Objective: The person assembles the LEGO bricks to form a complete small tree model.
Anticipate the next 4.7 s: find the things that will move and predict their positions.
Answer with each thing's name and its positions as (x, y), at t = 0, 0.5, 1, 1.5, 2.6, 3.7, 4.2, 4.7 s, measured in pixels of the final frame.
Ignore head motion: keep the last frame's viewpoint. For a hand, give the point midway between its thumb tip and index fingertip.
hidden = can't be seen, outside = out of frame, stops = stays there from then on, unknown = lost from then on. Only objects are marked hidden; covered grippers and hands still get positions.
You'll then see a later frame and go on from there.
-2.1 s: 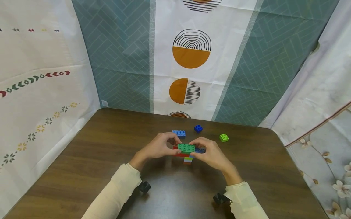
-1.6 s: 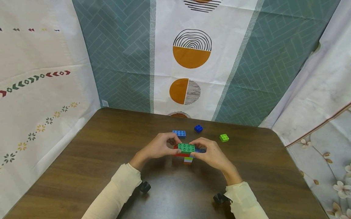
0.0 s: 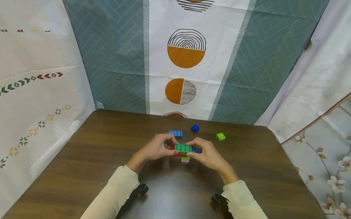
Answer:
lime green square brick: (220, 137) (220, 137) (220, 137) (220, 137) (219, 137) (217, 136) (208, 142) (198, 149)
right hand: (185, 151) (185, 151) (199, 140) (220, 133) (219, 137) (217, 137) (208, 143) (197, 150)

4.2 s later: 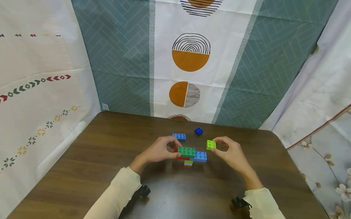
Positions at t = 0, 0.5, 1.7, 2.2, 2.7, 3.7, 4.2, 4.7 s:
lime green square brick: (211, 145) (201, 151) (199, 152) stops
left hand: (179, 153) (179, 152) (179, 153) (180, 153) (179, 153) (173, 140) (172, 132) (172, 136)
right hand: (211, 146) (200, 153) (198, 154) stops

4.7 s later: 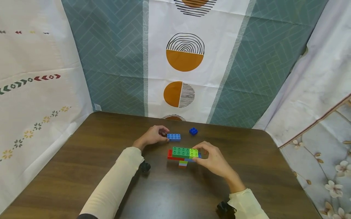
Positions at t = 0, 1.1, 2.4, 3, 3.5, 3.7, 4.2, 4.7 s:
light blue rectangular brick: (174, 137) (174, 135) (184, 149) stops
left hand: (167, 136) (167, 136) (175, 148) stops

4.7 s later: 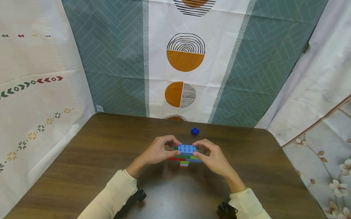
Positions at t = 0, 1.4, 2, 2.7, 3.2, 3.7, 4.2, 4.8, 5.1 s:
right hand: (192, 150) (191, 151) (191, 151) (199, 135) (199, 129) (195, 131) stops

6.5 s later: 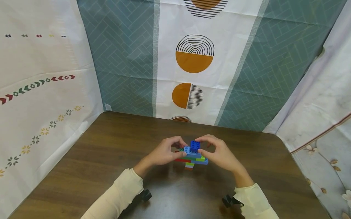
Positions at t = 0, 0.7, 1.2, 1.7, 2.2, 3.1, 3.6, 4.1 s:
left hand: (185, 152) (185, 152) (187, 149) (190, 147) (190, 147) (190, 148) (190, 148) (189, 142)

